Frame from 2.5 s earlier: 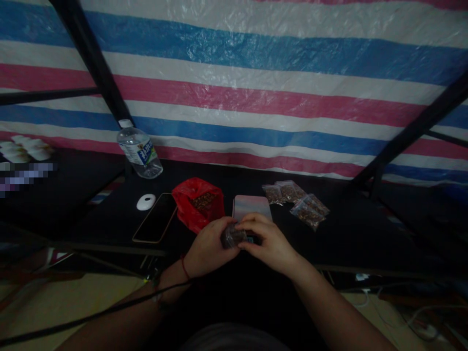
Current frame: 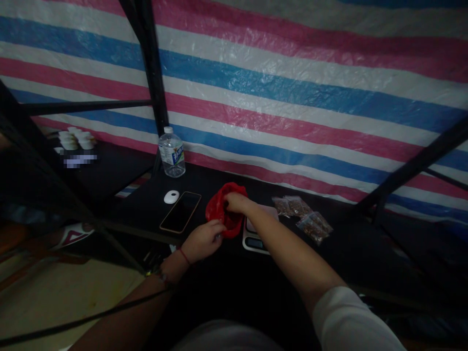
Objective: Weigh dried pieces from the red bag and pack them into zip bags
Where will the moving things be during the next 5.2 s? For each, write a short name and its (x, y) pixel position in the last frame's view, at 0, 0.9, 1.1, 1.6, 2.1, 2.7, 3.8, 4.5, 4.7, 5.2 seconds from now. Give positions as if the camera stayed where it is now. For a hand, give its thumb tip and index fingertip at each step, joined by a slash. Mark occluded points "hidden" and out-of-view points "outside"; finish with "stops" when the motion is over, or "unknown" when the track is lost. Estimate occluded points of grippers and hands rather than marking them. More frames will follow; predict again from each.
small clear plastic cup: hidden hidden hidden hidden hidden (268, 213) (229, 204) (233, 200) (234, 200) (248, 199)
small clear zip bag: (217, 236) (215, 233) (215, 234) (217, 234) (218, 233) (231, 208) hidden (223, 196) (222, 193) (225, 209)
left hand: (219, 237)/(227, 236) (218, 230)/(223, 231) (218, 232)/(224, 232) (218, 232)/(225, 231) (222, 232)/(230, 223) (230, 207)/(233, 209) (226, 210)/(225, 208) (228, 203)/(232, 199) (229, 198)/(234, 195) (225, 209)/(226, 211)
right hand: (228, 208)/(224, 207) (225, 208)/(219, 205) (225, 208)/(220, 207) (229, 205)/(222, 204) (234, 198)/(228, 197) (263, 216)/(262, 206) (233, 209)/(232, 207) (231, 209)/(228, 206) (231, 208)/(229, 200) (245, 206)/(244, 197)

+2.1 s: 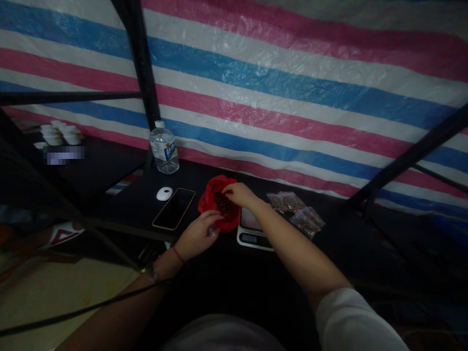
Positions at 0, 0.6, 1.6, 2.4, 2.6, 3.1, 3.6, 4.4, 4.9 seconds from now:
small clear plastic cup: hidden (262, 209) (223, 201) (227, 197) (228, 197) (243, 196) (266, 212) stops
small clear zip bag: (212, 230) (226, 204) hidden (217, 193) (216, 190) (220, 205) (218, 206) (207, 201) (207, 199)
left hand: (216, 228)/(224, 220) (225, 204)/(227, 205) (220, 207)/(219, 205) (223, 200)/(226, 196) (223, 195)/(228, 192) (219, 206)/(221, 208) (218, 208)/(218, 208) (210, 203)/(212, 204) (215, 204)/(214, 203)
right hand: (228, 195)/(222, 194) (257, 212)/(256, 203) (228, 206)/(227, 204) (225, 206)/(222, 202) (225, 205)/(223, 197) (239, 202)/(238, 194) (264, 213)/(266, 206) (277, 213)/(277, 205) (279, 213)/(279, 206)

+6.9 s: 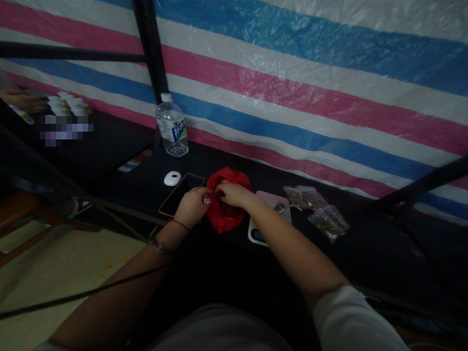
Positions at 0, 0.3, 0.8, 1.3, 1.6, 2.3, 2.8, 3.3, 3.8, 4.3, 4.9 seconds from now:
right hand: (222, 199)/(215, 195) (221, 199)/(215, 196) (224, 196)/(219, 195) (233, 194)/(227, 193) (252, 190)/(246, 190) (285, 203)/(279, 202) (246, 202)/(238, 199) (227, 200)/(223, 199) (227, 200)/(222, 199) (230, 198)/(227, 197) (231, 196)/(226, 196)

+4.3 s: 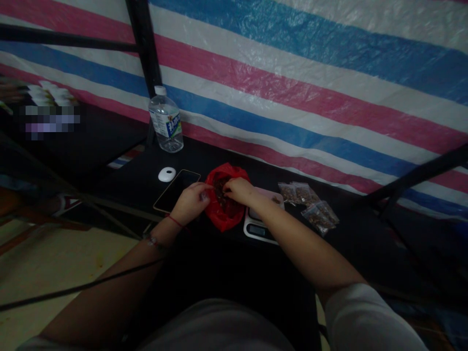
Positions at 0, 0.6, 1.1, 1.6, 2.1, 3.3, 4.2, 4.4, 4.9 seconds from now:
small clear zip bag: (203, 196) (204, 197) (203, 196) (204, 196) (204, 197) (214, 204) stops
left hand: (206, 196)/(213, 189) (207, 197)/(214, 190) (207, 197)/(214, 189) (207, 197)/(214, 190) (208, 197)/(214, 190) (219, 207)/(223, 193) (215, 207)/(222, 198) stops
right hand: (226, 194)/(223, 193) (227, 192)/(222, 193) (238, 188)/(233, 188) (281, 196)/(277, 197) (280, 199)/(274, 202) (236, 197)/(231, 198) (236, 198)/(232, 198) (239, 197)/(234, 196) (246, 194)/(240, 194)

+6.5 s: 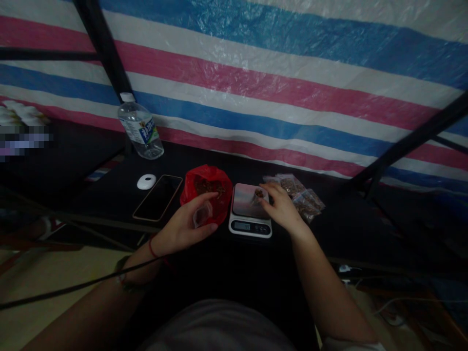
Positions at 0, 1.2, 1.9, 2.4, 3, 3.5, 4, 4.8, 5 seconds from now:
small clear plastic cup: (260, 196) (258, 197) (258, 197) (258, 197) (258, 197) (259, 197) (259, 199) (238, 219) (238, 217)
small clear zip bag: (203, 214) (235, 237) (245, 217) (248, 210) (232, 229) (226, 212) (228, 218) (229, 224) (228, 222)
left hand: (216, 223)/(217, 196) (241, 240)/(249, 208) (236, 215)/(235, 204) (232, 209)/(231, 195) (245, 245)/(246, 216) (235, 217)/(235, 206) (240, 229)/(237, 207) stops
right hand: (262, 198)/(259, 186) (242, 228)/(235, 235) (252, 224)/(245, 209) (258, 221)/(251, 204) (240, 231)/(237, 237) (258, 201)/(262, 184) (253, 206)/(258, 186) (243, 227)/(241, 198) (243, 226)/(243, 198)

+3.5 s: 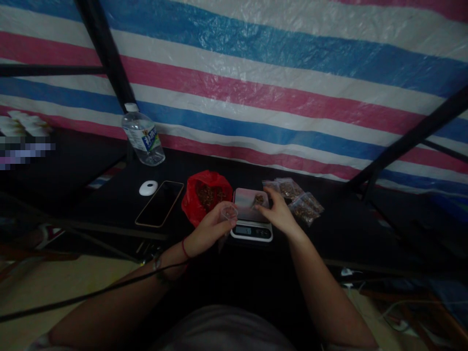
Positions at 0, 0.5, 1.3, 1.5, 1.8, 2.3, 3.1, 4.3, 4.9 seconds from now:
small clear plastic cup: (260, 201) (259, 203) (240, 222) (240, 221) (246, 216) (257, 203) (253, 203) stops
small clear zip bag: (228, 216) (230, 222) (231, 228) (230, 226) (227, 221) (219, 228) (226, 246) (245, 220) (242, 225)
left hand: (237, 221)/(236, 211) (242, 232)/(238, 212) (244, 237)/(243, 214) (242, 235)/(241, 213) (238, 226)/(236, 209) (227, 213)/(234, 207) (231, 229)/(246, 230) (242, 231)/(243, 229) (240, 228)/(239, 223)
right hand: (258, 205)/(262, 188) (254, 210)/(258, 190) (245, 230)/(242, 202) (245, 230)/(244, 202) (250, 225)/(248, 198) (253, 203)/(253, 191) (241, 235)/(239, 236) (245, 233)/(243, 227) (245, 224)/(243, 220)

